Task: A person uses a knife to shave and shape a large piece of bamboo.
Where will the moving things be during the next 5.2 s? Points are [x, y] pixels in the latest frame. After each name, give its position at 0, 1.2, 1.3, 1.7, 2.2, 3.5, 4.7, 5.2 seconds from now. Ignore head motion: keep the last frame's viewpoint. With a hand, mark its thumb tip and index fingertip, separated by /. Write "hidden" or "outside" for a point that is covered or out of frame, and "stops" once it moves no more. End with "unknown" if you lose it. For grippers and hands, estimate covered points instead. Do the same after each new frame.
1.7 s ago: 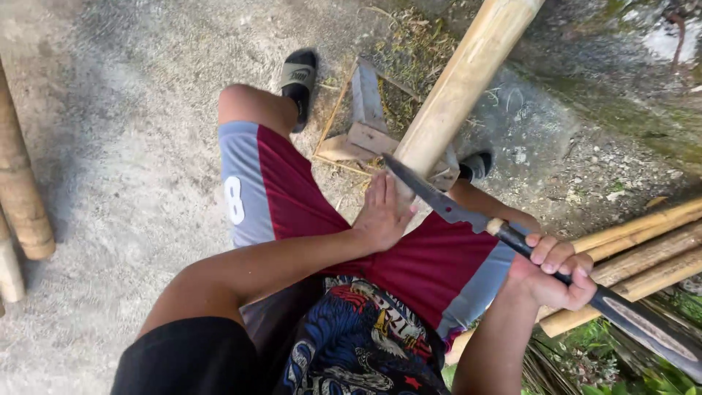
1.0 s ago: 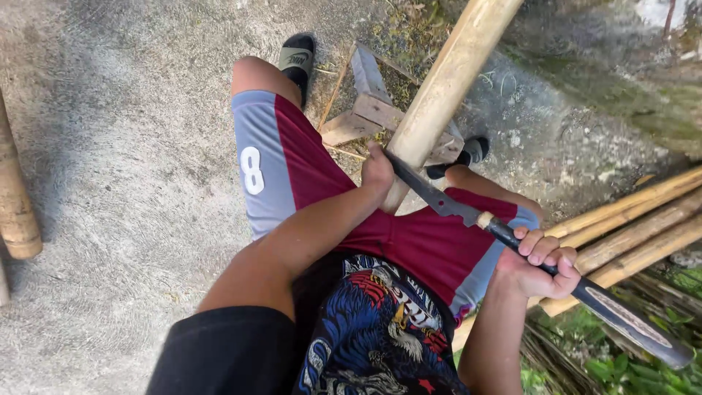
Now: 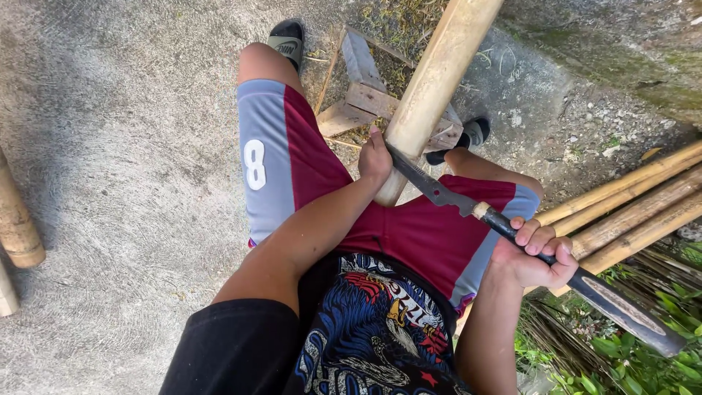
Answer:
long knife with black handle: [501, 224] [500, 218] [501, 215] [507, 206] [513, 203] [535, 149] hidden [566, 61]
large pale shaved bamboo pole: [432, 86] [429, 93] [429, 94] [434, 92] [446, 85] [441, 81] [444, 59] [444, 59]
left hand: [375, 127]/[384, 144] [376, 118]/[385, 138] [376, 118]/[386, 139] [381, 111]/[389, 134] [386, 108]/[378, 111] [427, 47]/[436, 39] unknown
right hand: [568, 250]/[550, 255] [566, 244]/[549, 250] [570, 240]/[551, 247] [579, 232]/[558, 239] [584, 225]/[566, 232] [613, 175]/[595, 182] unknown

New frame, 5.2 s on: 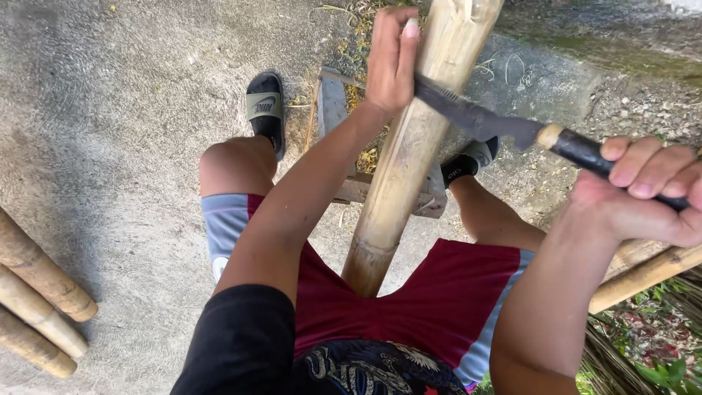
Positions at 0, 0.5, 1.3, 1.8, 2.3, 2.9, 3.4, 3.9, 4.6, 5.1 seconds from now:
long knife with black handle: [570, 146] [601, 91] [514, 321] [512, 323] [515, 320] [526, 324] [535, 317] [529, 303] [537, 301] [540, 296]
large pale shaved bamboo pole: [415, 134] [415, 134] [430, 154] [426, 159] [425, 160] [428, 166] [429, 170] stops
right hand: outside/[672, 185] outside [600, 365]/[574, 369] [603, 363]/[575, 368] [613, 365]/[584, 368] [629, 366]/[601, 372] [638, 352]/[609, 361] [631, 338]/[607, 345] [646, 343]/[620, 347] [659, 344]/[622, 349]

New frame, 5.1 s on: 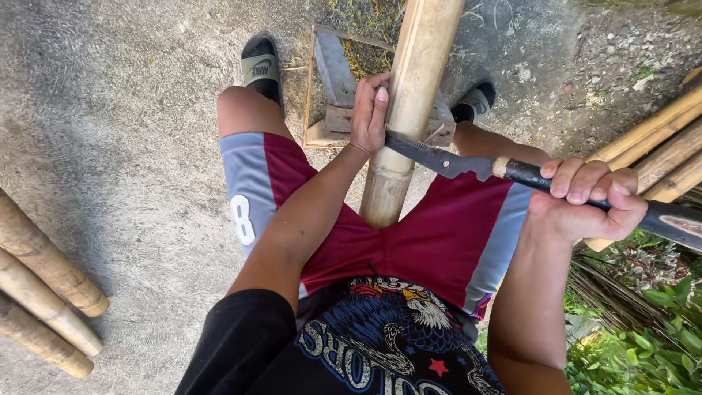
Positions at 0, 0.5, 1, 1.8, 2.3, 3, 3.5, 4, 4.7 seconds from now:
long knife with black handle: [521, 173] [525, 160] [529, 126] hidden hidden [526, 64] [501, 169] [497, 180] [503, 177]
large pale shaved bamboo pole: [412, 94] [412, 96] [408, 98] [405, 61] [405, 61] [405, 61] [406, 76] [408, 82] [407, 90]
left hand: [382, 91]/[388, 75] [380, 80]/[386, 64] [378, 54]/[384, 39] unknown
right hand: [625, 188]/[596, 202] [633, 173]/[605, 187] [653, 129]/[617, 148] unknown

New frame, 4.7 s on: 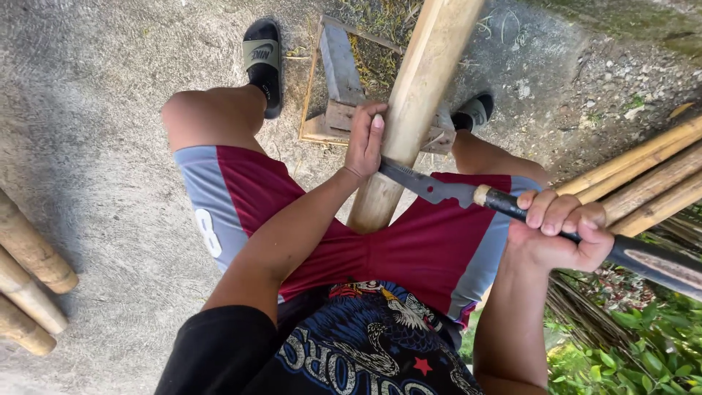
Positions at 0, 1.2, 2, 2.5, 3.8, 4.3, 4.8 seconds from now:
long knife with black handle: [501, 202] [512, 193] [534, 128] [511, 172] [567, 66] [560, 69] [552, 72]
left hand: [379, 120]/[384, 108] [387, 93]/[394, 84] [392, 27]/[400, 17] [380, 86]/[384, 76] outside unknown
right hand: [593, 222]/[568, 234] [613, 216]/[590, 225] [662, 155]/[629, 161] [620, 195]/[592, 204] [692, 85]/[658, 111] unknown

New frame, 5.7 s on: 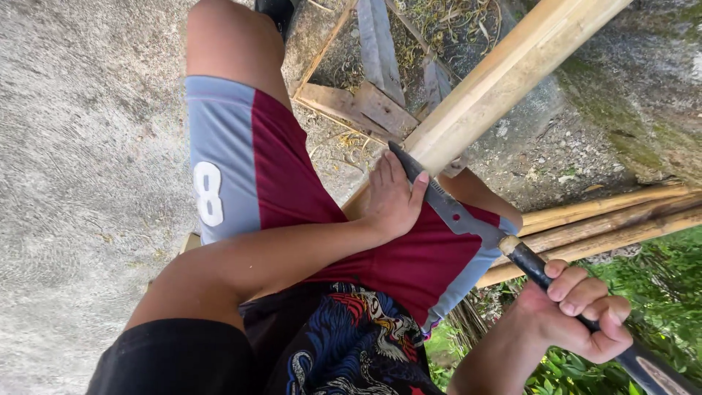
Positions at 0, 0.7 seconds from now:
long knife with black handle: [524, 259] [543, 250]
left hand: [424, 176]/[388, 152] [440, 165]/[401, 135]
right hand: [618, 316]/[584, 315] [649, 306]/[611, 307]

